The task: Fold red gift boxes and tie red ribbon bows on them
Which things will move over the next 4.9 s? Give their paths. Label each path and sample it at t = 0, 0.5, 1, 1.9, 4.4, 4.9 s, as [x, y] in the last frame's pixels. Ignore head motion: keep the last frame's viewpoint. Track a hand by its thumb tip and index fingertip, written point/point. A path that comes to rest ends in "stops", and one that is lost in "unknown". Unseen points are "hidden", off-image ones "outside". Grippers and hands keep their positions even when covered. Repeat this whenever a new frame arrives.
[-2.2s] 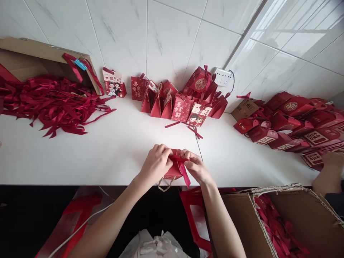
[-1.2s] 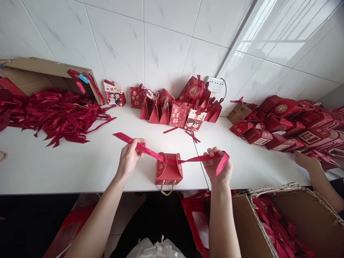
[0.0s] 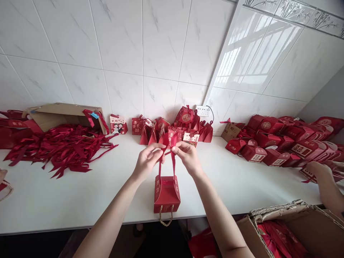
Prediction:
red satin ribbon: [168, 153] [167, 151] [166, 154] [175, 166] [169, 184] [169, 184]
left hand: [164, 151]/[165, 149] [169, 150]/[170, 151] [167, 145]/[165, 149] [174, 164]/[175, 166] unknown
right hand: [171, 149]/[173, 150] [168, 150]/[173, 151] [172, 150]/[174, 151] [173, 165]/[170, 162] [279, 156]/[292, 161] [282, 164]/[296, 168]

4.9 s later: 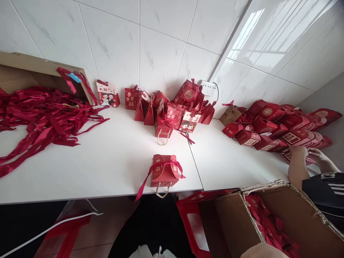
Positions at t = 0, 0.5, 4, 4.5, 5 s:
right hand: [292, 151]/[300, 155] [186, 161]/[181, 166] [178, 163]/[180, 163] [181, 161]/[184, 171] [184, 164]/[186, 173]

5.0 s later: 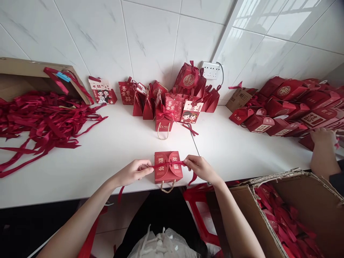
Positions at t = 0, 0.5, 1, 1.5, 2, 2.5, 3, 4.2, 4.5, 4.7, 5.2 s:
red satin ribbon: [168, 163] [168, 164] [167, 162] [166, 160] [169, 158] [170, 158] [167, 159] [169, 156] stops
left hand: [154, 168]/[148, 175] [152, 168]/[145, 178] [156, 171]/[150, 173] [152, 164]/[154, 168] [161, 160]/[162, 164] [170, 153]/[174, 157] [167, 152]/[164, 155] [166, 156]/[168, 165] [164, 156]/[168, 164] stops
right hand: [184, 160]/[187, 168] [184, 160]/[188, 167] [173, 157]/[170, 162] [171, 159]/[165, 159] [170, 158]/[169, 156] [170, 160]/[166, 160] [168, 159]/[175, 158] [174, 158]/[173, 160] [171, 163]/[169, 162] [171, 163]/[169, 163] [181, 161]/[175, 163]

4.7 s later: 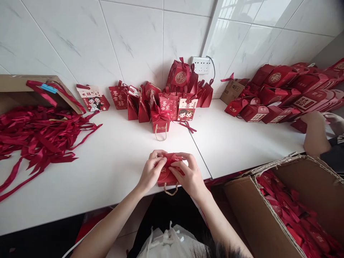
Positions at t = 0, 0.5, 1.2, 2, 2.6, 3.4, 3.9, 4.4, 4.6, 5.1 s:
red satin ribbon: [170, 160] [171, 159] [173, 167] stops
left hand: [165, 158]/[169, 167] [165, 158]/[168, 165] [164, 169]/[167, 171] [164, 165]/[163, 172] [163, 165]/[162, 164] [171, 166]/[171, 167] [168, 165]/[167, 161] [164, 166]/[163, 169] [163, 166]/[162, 170] [161, 165]/[157, 171]
right hand: [173, 166]/[171, 166] [183, 162]/[177, 164] [179, 167]/[185, 178] [178, 164]/[182, 172] [185, 161]/[184, 160] [178, 142]/[178, 147] [183, 141]/[183, 143] [180, 162]/[184, 170] [180, 162]/[185, 169] [182, 161]/[188, 170]

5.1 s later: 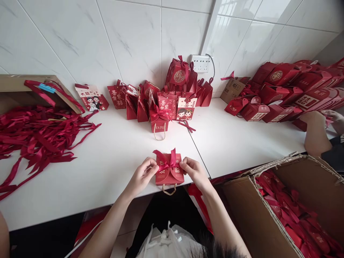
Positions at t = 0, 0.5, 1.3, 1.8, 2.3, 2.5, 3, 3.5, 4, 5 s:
red gift box with rope handles: [169, 170] [169, 170] [169, 170] [169, 170] [154, 169] [153, 170] [152, 169] [151, 170] [153, 170] [150, 171]
red satin ribbon: [170, 165] [169, 164] [169, 166] [168, 166] [156, 162] [156, 162] [156, 164] [155, 165] [157, 165] [154, 163]
left hand: [158, 165]/[154, 171] [160, 164]/[152, 171] [159, 165]/[151, 173] [159, 176]/[147, 155] [146, 162]/[149, 156] [146, 161]/[151, 158] [151, 160]/[152, 163] [150, 164]/[152, 164] [154, 163]/[154, 165] [144, 161]/[142, 168]
right hand: [179, 161]/[185, 169] [176, 167]/[179, 170] [180, 161]/[186, 169] [188, 160]/[185, 151] [170, 171]/[173, 182] [156, 176]/[160, 189] [151, 180]/[153, 190] [155, 179]/[161, 191] [156, 186]/[160, 199] [154, 179]/[148, 175]

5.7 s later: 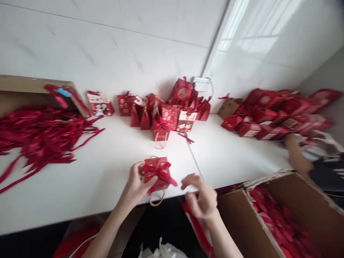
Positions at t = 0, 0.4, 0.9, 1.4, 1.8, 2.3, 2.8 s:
red gift box with rope handles: [156, 174] [168, 175] [173, 177] [207, 185] [267, 219] [325, 256] outside
red satin ribbon: [158, 171] [169, 171] [174, 171] [206, 185] [267, 221] outside outside
left hand: [155, 174]/[144, 164] [169, 171]/[161, 160] [165, 178]/[159, 166] [192, 190]/[189, 179] [268, 209]/[252, 197] outside [310, 246]/[299, 240]
right hand: [191, 187]/[189, 178] [318, 181]/[297, 166] [175, 190]/[183, 155] [205, 204]/[227, 172] [258, 236]/[318, 225] outside outside

